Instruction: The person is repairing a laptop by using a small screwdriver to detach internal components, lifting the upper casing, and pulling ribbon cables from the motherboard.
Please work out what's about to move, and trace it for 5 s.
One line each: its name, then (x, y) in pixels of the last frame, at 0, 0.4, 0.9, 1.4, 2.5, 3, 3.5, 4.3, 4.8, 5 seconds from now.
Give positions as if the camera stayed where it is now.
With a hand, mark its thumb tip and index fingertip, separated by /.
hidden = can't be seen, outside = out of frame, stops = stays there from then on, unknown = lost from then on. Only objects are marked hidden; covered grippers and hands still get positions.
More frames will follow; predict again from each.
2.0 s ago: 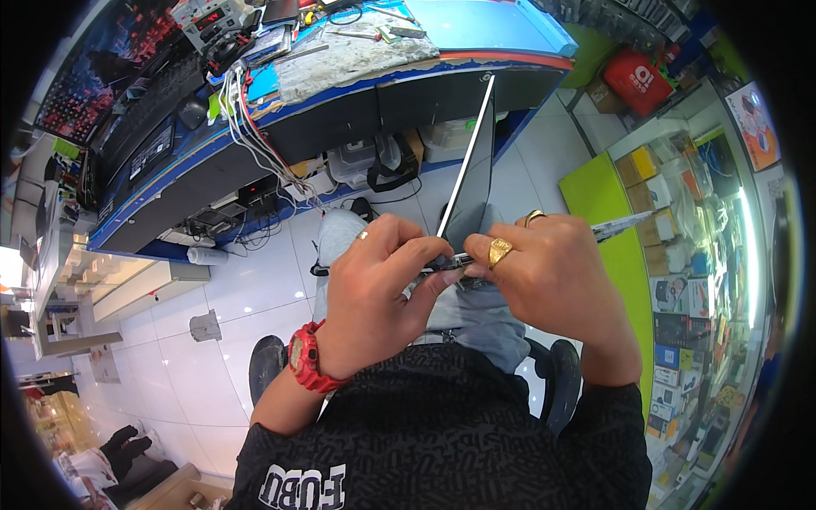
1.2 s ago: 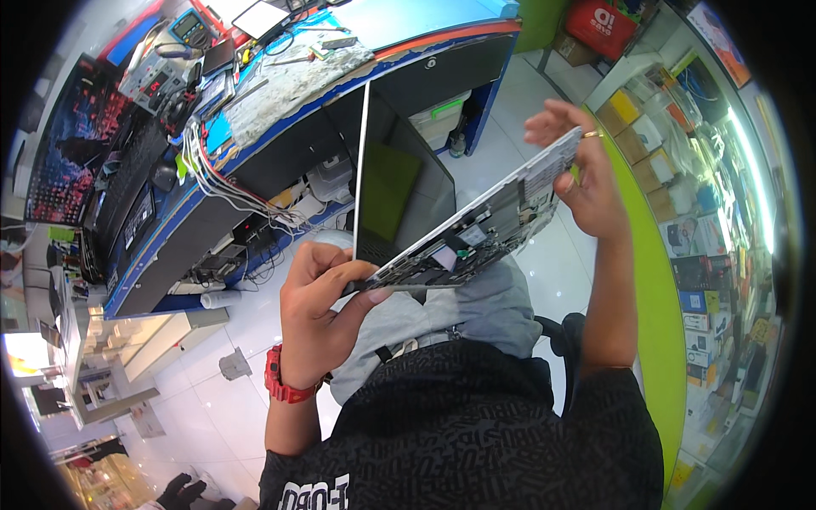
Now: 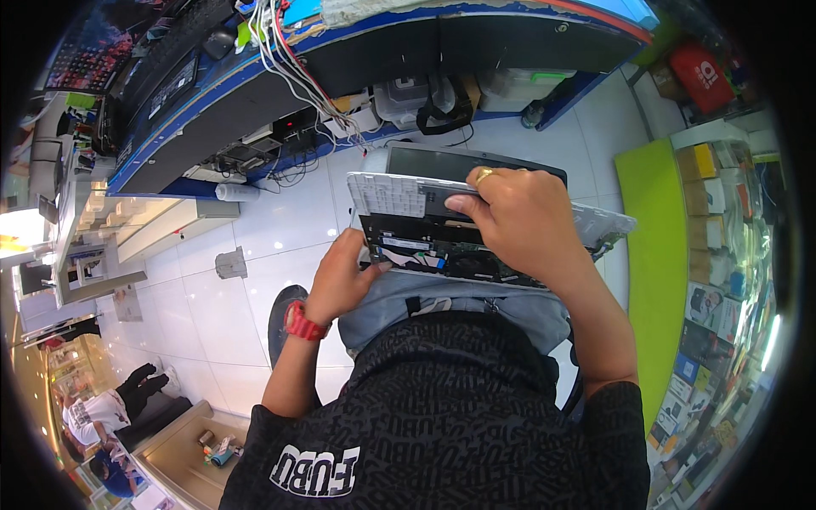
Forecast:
opened silver laptop: (462, 235) (477, 223) (473, 217) (479, 213) (472, 211) stops
left hand: (383, 263)/(376, 239) (358, 157)/(375, 162) (363, 141)/(388, 146) (377, 153)/(385, 143) (394, 154)/(392, 147) stops
right hand: (455, 203)/(475, 188) (488, 182)/(499, 160) (586, 228)/(585, 216) (575, 224)/(568, 229) (523, 253)/(529, 222) (502, 292)/(505, 264) (537, 248)/(532, 224) (539, 242)/(524, 217) stops

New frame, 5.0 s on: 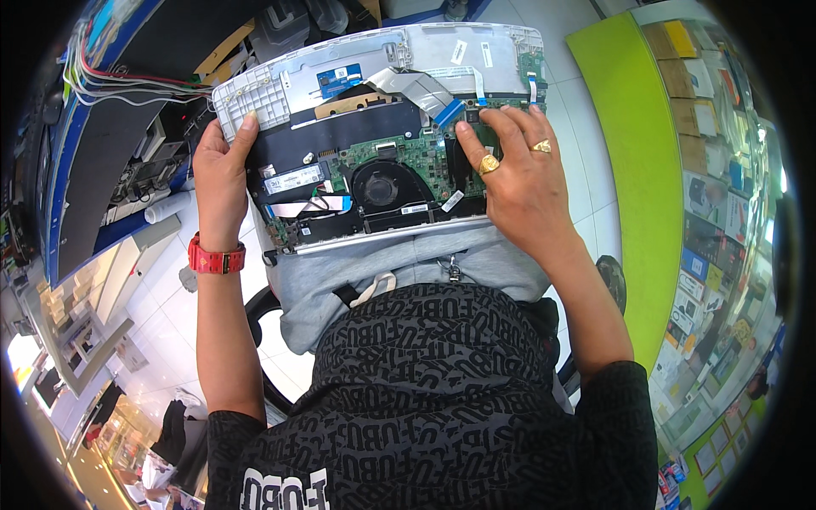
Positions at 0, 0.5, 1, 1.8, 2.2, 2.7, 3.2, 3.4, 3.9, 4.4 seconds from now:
right hand: (495, 162)/(464, 129) (494, 158)/(459, 128) (497, 133)/(461, 105) (504, 174)/(468, 142) (519, 166)/(522, 131) (518, 151)/(540, 109) (519, 148)/(548, 109) (519, 149)/(547, 109) (538, 137)/(539, 111) (545, 131)/(538, 113)

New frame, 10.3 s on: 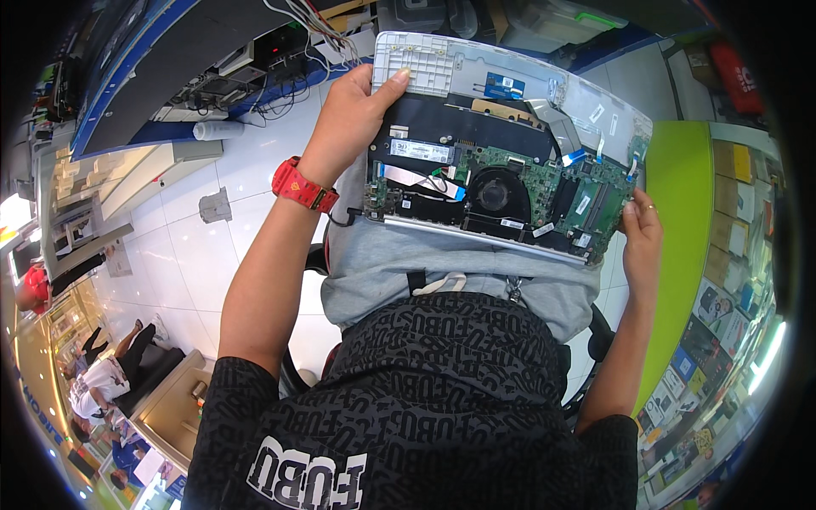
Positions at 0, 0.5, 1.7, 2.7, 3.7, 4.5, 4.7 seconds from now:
white ribbon cable with blue tip: (422, 182) (422, 182) (422, 182) (422, 182) (405, 194) (447, 173) (446, 174)
left hand: (405, 75)/(408, 80) (405, 73)/(408, 79) (406, 74)/(407, 83) (384, 111)/(377, 90) (410, 205)/(405, 185) (445, 176)/(433, 170) (443, 177)/(432, 165)
right hand: (629, 202)/(629, 187) (628, 201)/(626, 186) (628, 202)/(626, 187) (534, 80)/(552, 52) (521, 72)/(541, 62) stops

